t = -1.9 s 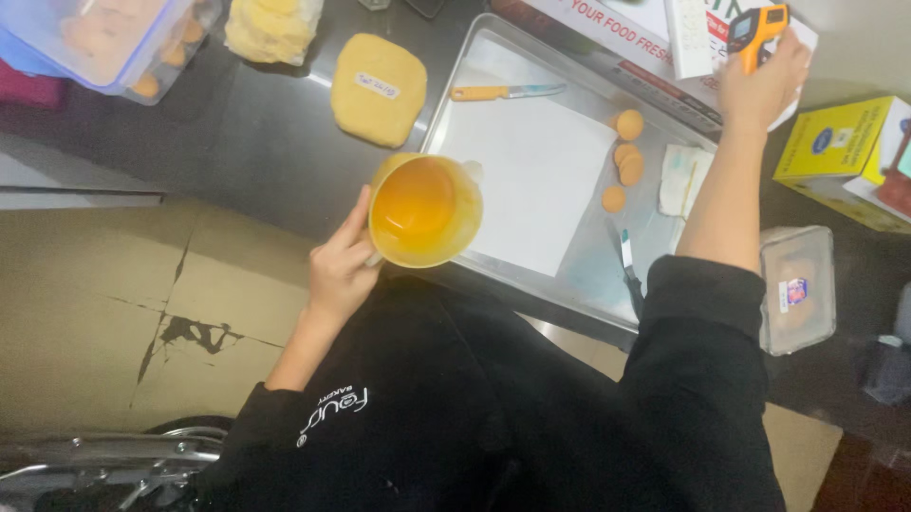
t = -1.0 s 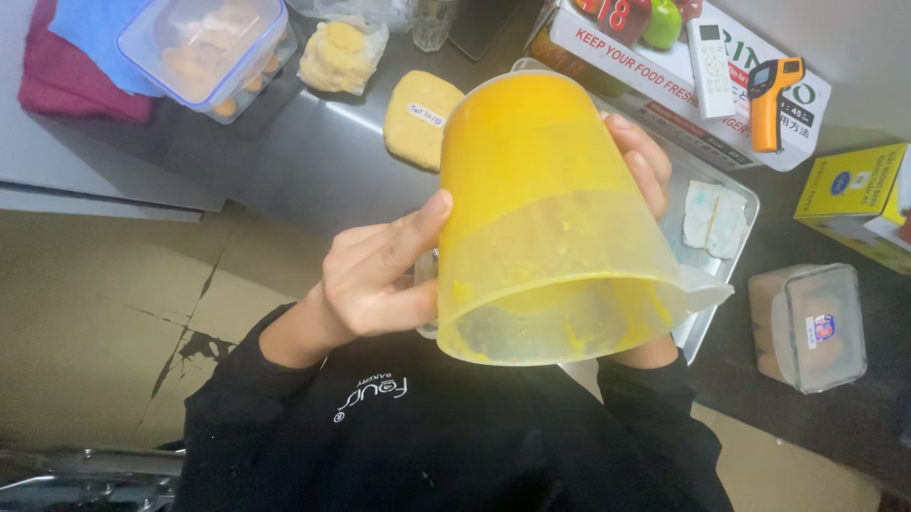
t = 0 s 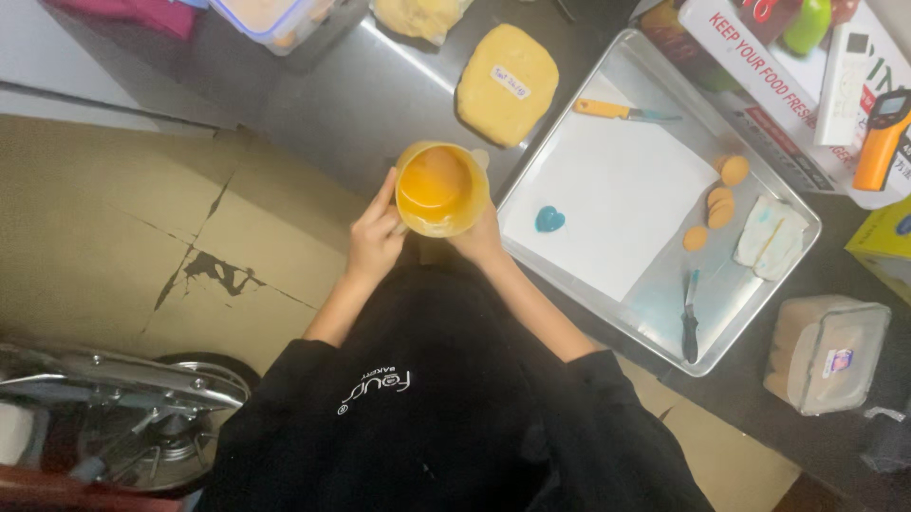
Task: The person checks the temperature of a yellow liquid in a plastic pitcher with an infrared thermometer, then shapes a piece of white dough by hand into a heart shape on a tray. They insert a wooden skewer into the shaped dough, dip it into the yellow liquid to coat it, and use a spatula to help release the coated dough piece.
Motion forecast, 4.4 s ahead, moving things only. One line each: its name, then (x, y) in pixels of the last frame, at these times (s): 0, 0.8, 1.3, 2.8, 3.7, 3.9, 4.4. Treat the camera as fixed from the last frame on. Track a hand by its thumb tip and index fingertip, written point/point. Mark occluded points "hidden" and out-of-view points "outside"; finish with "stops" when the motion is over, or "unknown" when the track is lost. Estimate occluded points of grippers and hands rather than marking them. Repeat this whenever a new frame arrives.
plastic pitcher of yellow liquid: (440, 189) (429, 167) (429, 167) hidden hidden hidden hidden
left hand: (405, 216)/(399, 217) (334, 232)/(330, 247) (227, 320)/(182, 330) outside outside unknown
right hand: (425, 208)/(444, 168) (433, 250)/(432, 230) (322, 248)/(294, 230) outside unknown

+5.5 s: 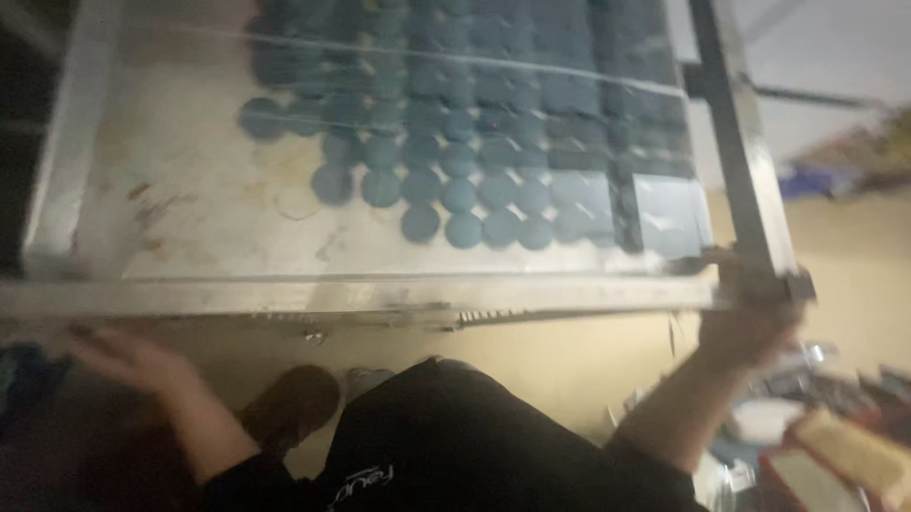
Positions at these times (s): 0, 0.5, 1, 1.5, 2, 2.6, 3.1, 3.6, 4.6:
wheeled metal tray rack: (406, 185) (554, 179) (530, 172) (216, 115) stops
left hand: (88, 323)/(42, 322) (294, 290)/(268, 274) (325, 276)/(287, 258) (38, 267)/outside outside outside outside outside outside
right hand: (798, 310)/(782, 263) outside outside (329, 351)/(300, 337) (343, 240)/(354, 225) outside outside outside outside

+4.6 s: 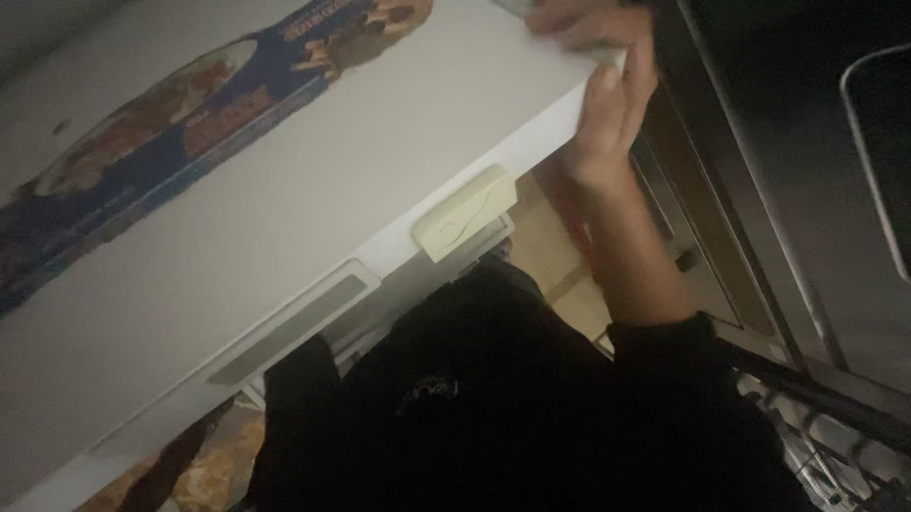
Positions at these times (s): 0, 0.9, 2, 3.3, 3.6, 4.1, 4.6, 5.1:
white chest freezer lid: (270, 199) (414, 196) hidden hidden hidden hidden hidden hidden
white heart-shaped dough piece: hidden (709, 352) outside outside outside outside outside outside
left hand: (364, 279)/(354, 270) (688, 358)/(719, 326) outside outside outside outside outside outside
right hand: (596, 87)/(568, 51) (678, 279)/(670, 246) outside outside outside outside outside outside

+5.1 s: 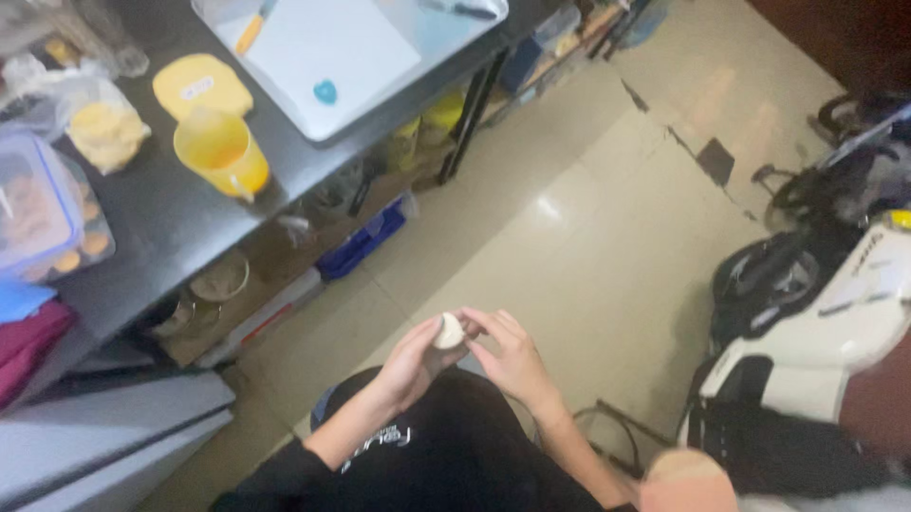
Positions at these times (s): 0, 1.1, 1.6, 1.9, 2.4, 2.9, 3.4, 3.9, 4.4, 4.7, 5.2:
white heart-shaped dough piece: (448, 331) (445, 23) (406, 42) (406, 29) outside outside outside outside outside outside outside
left hand: (433, 319)/(462, 313) (427, 12)/(440, 13) (394, 36)/(400, 41) (395, 24)/(396, 32) outside outside outside outside outside outside outside
right hand: (466, 345)/(460, 311) (464, 11)/outside outside (427, 6)/outside (466, 2)/outside outside outside outside outside outside outside

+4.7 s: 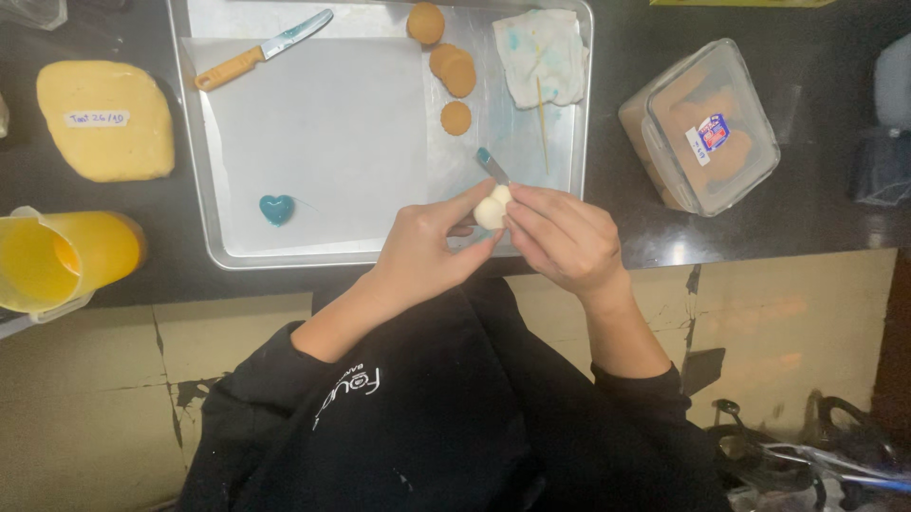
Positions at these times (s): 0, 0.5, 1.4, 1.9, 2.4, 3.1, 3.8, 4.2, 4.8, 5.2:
white heart-shaped dough piece: (492, 208) (492, 210) (490, 207) (489, 198) (487, 193) (482, 184) (465, 160) (428, 144) (409, 134) (437, 139)
left hand: (495, 235)/(491, 180) (491, 235)/(493, 184) (488, 234)/(492, 178) (486, 226)/(489, 168) (486, 221)/(488, 166) (478, 213)/(486, 157) (460, 182)/(463, 136) (424, 161)/(429, 132) (403, 149)/(411, 118) (412, 151)/(439, 117)
right hand: (514, 220)/(515, 203) (524, 211)/(525, 201) (525, 210)/(523, 200) (502, 212)/(515, 194) (507, 208)/(520, 191) (536, 175)/(542, 165) (532, 184)/(531, 175) (538, 111)/(537, 108) (552, 63)/(547, 55) (466, 150)/(470, 93)

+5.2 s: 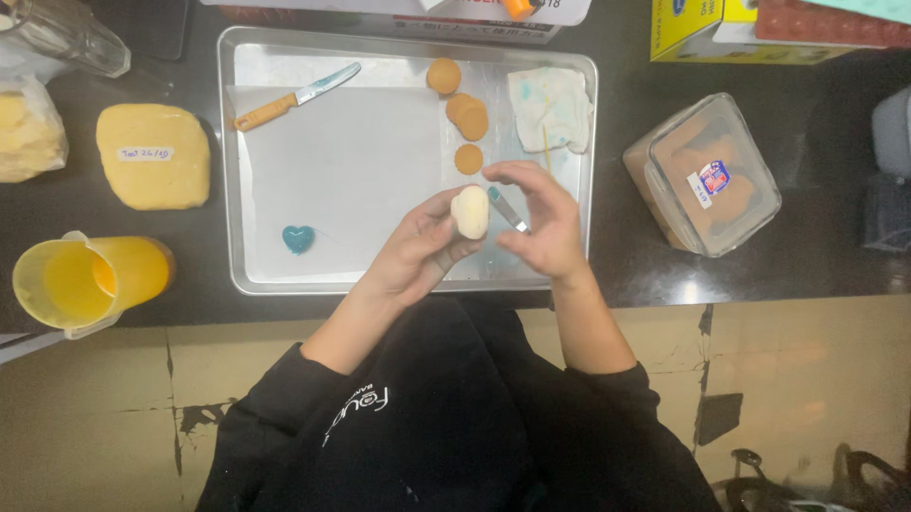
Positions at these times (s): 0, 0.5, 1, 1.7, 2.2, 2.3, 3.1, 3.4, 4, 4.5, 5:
white heart-shaped dough piece: (471, 210) (470, 214) (469, 214) (477, 218) (471, 219) (470, 219) (472, 226) (467, 213) (461, 210) (427, 211) (411, 200)
left hand: (449, 222)/(473, 190) (452, 216)/(472, 198) (452, 219)/(470, 196) (449, 224)/(470, 199) (463, 240)/(472, 205) (466, 243)/(471, 207) (469, 250)/(470, 209) (446, 224)/(463, 200) (436, 217)/(456, 198) (413, 219)/(428, 199) (392, 207)/(409, 181)
right hand: (497, 222)/(504, 173) (476, 217)/(478, 193) (475, 217)/(478, 197) (481, 208)/(481, 195) (465, 228)/(472, 204) (470, 223)/(474, 203) (479, 212)/(475, 205) (463, 231)/(471, 192) (468, 220)/(479, 179) (568, 128)/(576, 103) (545, 170)/(560, 170)

